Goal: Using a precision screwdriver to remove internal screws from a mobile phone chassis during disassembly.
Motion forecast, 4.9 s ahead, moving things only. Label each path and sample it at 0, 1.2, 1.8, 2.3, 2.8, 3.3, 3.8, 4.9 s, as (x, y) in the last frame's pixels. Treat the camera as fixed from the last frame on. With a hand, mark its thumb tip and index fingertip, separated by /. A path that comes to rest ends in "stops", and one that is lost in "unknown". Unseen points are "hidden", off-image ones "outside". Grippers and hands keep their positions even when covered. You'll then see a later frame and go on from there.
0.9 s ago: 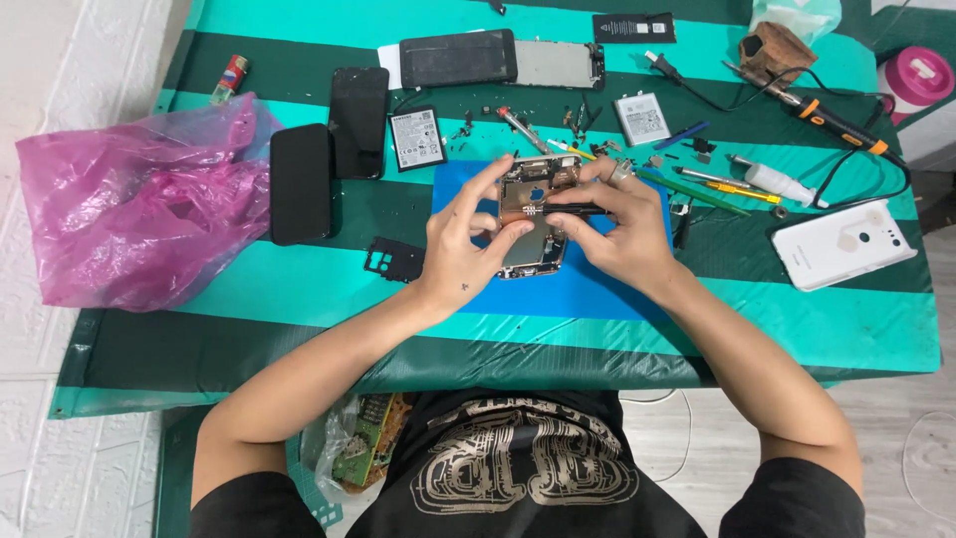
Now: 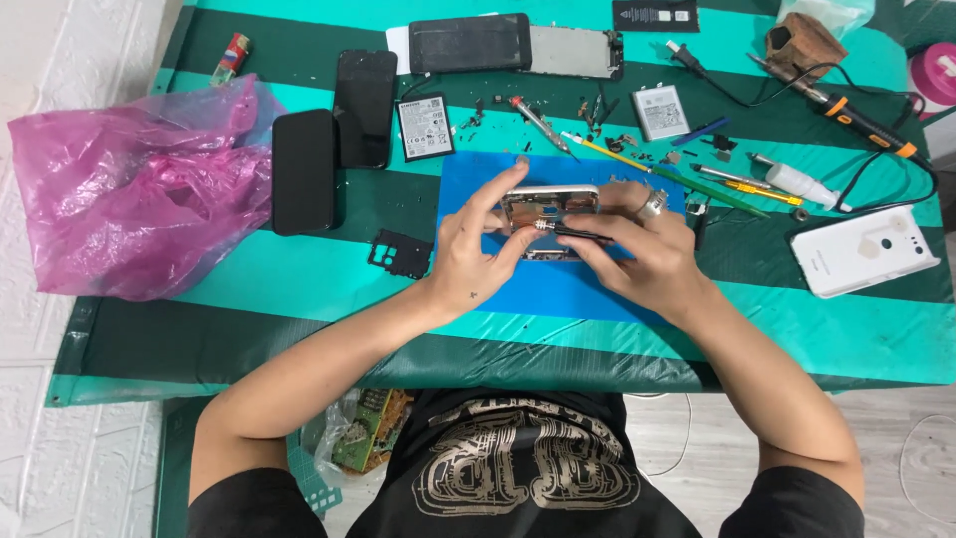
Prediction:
opened phone chassis: (548, 223) (551, 226) (552, 232) (551, 232) (548, 229) (543, 241) stops
left hand: (544, 225)/(523, 157) (538, 231)/(512, 145) (543, 239)/(518, 154) (544, 235)/(518, 148) (541, 231)/(514, 144) (543, 249)/(509, 149) (535, 250)/(513, 162) (542, 277)/(503, 163)
right hand: (568, 231)/(563, 221) (559, 221)/(569, 209) (555, 241)/(574, 207) (558, 225)/(571, 213) (555, 225)/(561, 214) (547, 239)/(558, 220) (549, 246)/(562, 217) (554, 237)/(567, 224)

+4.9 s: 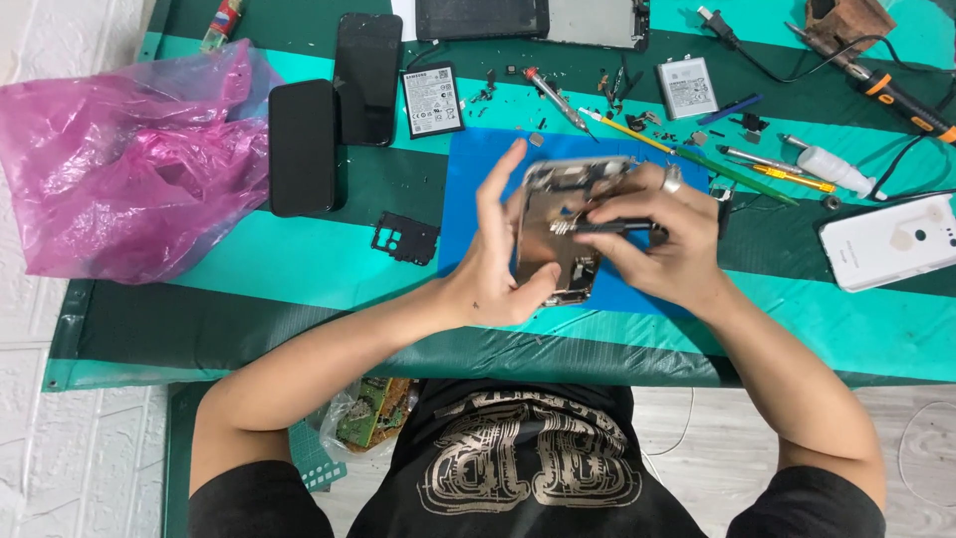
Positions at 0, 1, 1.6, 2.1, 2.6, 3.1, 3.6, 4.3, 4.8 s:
opened phone chassis: (568, 230) (584, 204) (585, 206) stops
black precision screwdriver with silver chuck: (600, 227) (619, 204) (620, 207) (618, 211) stops
left hand: (557, 270)/(518, 147) (572, 243)/(590, 235) (568, 245)/(589, 229) (566, 255)/(585, 237) (566, 252)/(586, 236) (568, 246)/(588, 232) (570, 242)/(590, 230) (569, 239)/(593, 227) (570, 242)/(585, 232)
right hand: (572, 228)/(587, 215) (593, 206)/(609, 188) (593, 209)/(611, 193) (593, 211)/(608, 200) stops

